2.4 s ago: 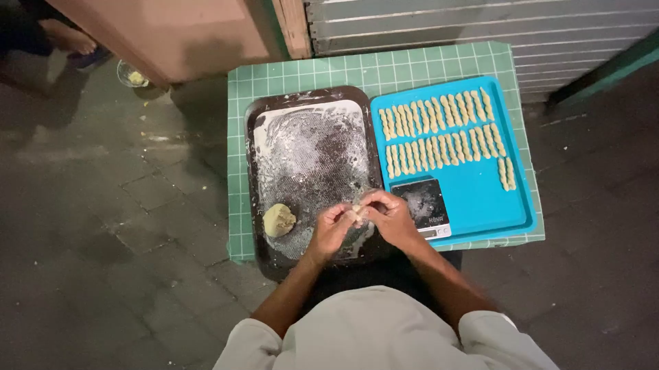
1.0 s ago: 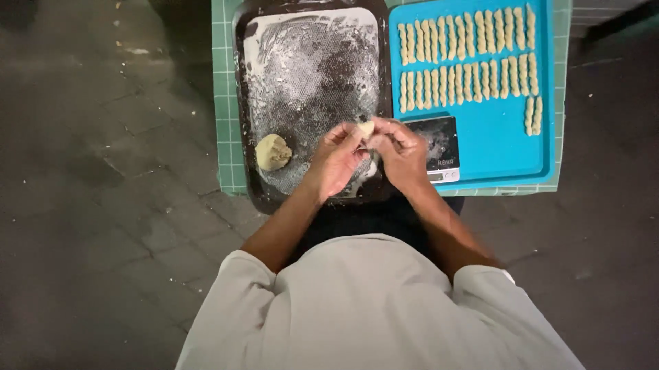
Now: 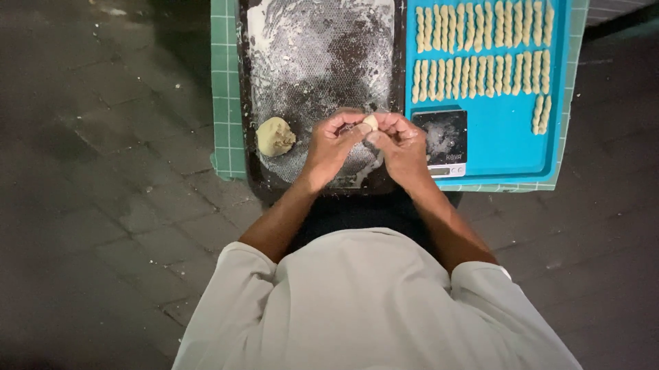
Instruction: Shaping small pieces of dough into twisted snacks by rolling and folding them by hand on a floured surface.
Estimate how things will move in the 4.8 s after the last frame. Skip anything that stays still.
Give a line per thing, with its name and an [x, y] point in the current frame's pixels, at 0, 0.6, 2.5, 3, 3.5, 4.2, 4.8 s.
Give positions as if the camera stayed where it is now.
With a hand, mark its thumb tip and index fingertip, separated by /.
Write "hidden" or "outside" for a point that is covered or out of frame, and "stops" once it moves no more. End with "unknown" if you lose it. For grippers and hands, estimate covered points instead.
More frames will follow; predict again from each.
small piece of dough: [370, 122] [373, 119] hidden hidden [342, 96] [348, 109] [336, 62]
left hand: [364, 126]/[366, 117] [365, 122]/[368, 112] [340, 124]/[379, 76] [299, 135]/[344, 74] [281, 83]/[327, 50] [250, 58]/[230, 41] [262, 63]/[233, 41]
right hand: [368, 132]/[370, 121] [369, 133]/[377, 113] [344, 138]/[357, 82] [360, 133]/[395, 50] [354, 100]/[349, 58] [353, 103]/[346, 92] [299, 19]/outside

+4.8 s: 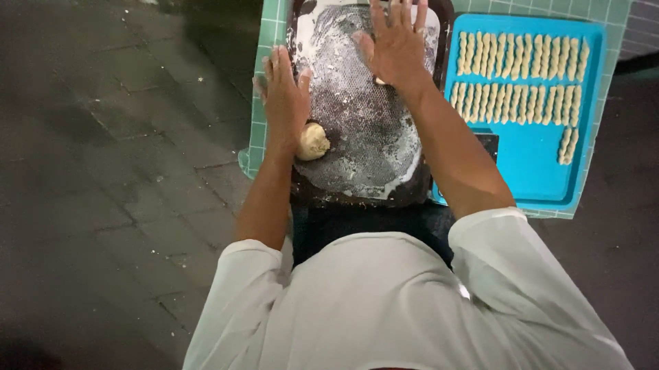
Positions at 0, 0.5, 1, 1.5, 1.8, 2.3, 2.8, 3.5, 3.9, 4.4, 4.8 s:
small piece of dough: [381, 80] hidden hidden hidden [370, 82] hidden hidden [362, 87] hidden hidden hidden
right hand: [353, 37]/outside [352, 163]/[363, 128] [348, 43]/[368, 3] [346, 134]/[363, 97] [348, 41]/outside [351, 162]/[365, 122] [346, 57]/[368, 15] [352, 62]/[365, 26] [347, 90]/[367, 48] [350, 94]/[368, 55] [346, 67]/[370, 25]

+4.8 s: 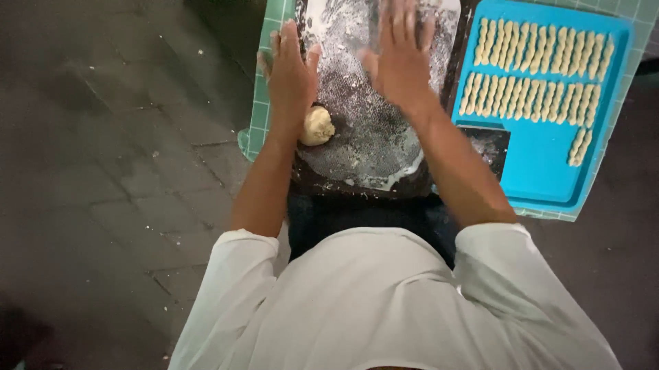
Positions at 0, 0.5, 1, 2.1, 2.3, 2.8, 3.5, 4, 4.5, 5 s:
small piece of dough: hidden [395, 67] [392, 79] [394, 72] [396, 63] [392, 66] [399, 71] [395, 67] [390, 82] [386, 84]
right hand: [356, 48]/[385, 3] [349, 86]/[378, 45] [383, 105]/[400, 63] [363, 103]/[391, 62] [364, 88]/[392, 47] [353, 95]/[382, 52] [340, 101]/[366, 57] [364, 94]/[393, 53] [418, 84]/[421, 76] [416, 87]/[416, 84]

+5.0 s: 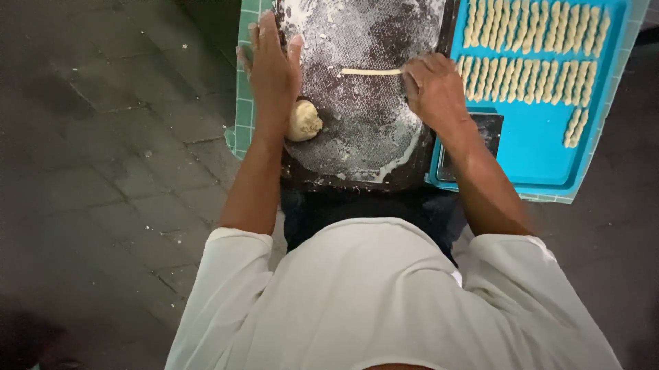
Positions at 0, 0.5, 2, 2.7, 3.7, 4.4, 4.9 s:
small piece of dough: [373, 72] [373, 75] [373, 58] [371, 65] [370, 64] [364, 70] [368, 97]
left hand: [298, 41]/[268, 13] [305, 72]/[295, 42] [349, 84]/[366, 49] [350, 98]/[358, 58] [338, 89]/[355, 52] [357, 103]/[348, 61] [340, 150]/[340, 125]
right hand: [405, 73]/[404, 70] [396, 117]/[386, 104] [366, 84]/[382, 42] [362, 101]/[383, 56] [364, 96]/[386, 53] [350, 106]/[366, 61] [365, 163]/[384, 122]

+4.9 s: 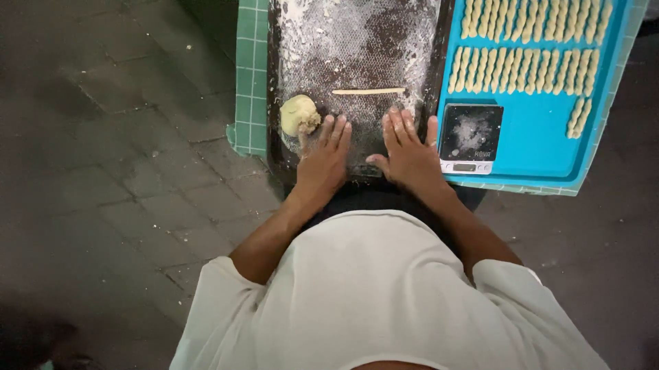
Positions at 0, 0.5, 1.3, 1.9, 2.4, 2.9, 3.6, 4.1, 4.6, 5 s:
small piece of dough: [368, 91] [367, 81] [362, 84] [358, 81] [383, 83] [398, 82] [395, 92] [397, 91] [390, 104] [396, 113]
left hand: [341, 145]/[340, 120] [355, 111]/[358, 81] [320, 90]/[347, 41] [332, 94]/[342, 74] [365, 95]/[367, 81] [370, 108]/[382, 105] [377, 106]/[387, 103] [380, 107]/[383, 97] [374, 102]/[374, 98] [381, 107]/[378, 104]
right hand: [366, 157]/[384, 116] [358, 114]/[378, 72] [386, 73]/[401, 30] [371, 86]/[370, 69] [399, 74]/[391, 68] [416, 71]/[410, 64] [413, 77]/[402, 75] [415, 84]/[408, 78] [390, 117]/[395, 99] [399, 113]/[399, 112]

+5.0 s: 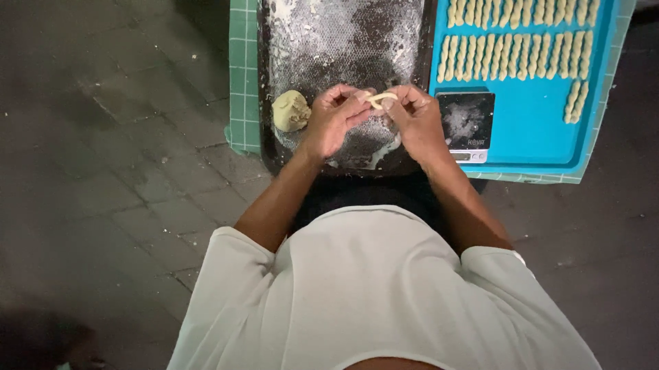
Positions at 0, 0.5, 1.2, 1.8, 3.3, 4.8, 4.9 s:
small piece of dough: [381, 100] [382, 106] [378, 111] [368, 94] [383, 105] [535, 122] [540, 122]
left hand: [364, 94]/[363, 92] [363, 99]/[362, 101] [363, 102]/[361, 103] [353, 87]/[352, 91] [366, 89]/[366, 92] [537, 108]/[530, 105] [542, 107]/[539, 97]
right hand: [384, 99]/[384, 98] [381, 117]/[388, 98] [392, 110]/[393, 105] [358, 190]/[363, 182] [390, 121]/[400, 111] [548, 141]/[539, 141] [554, 137]/[548, 137]

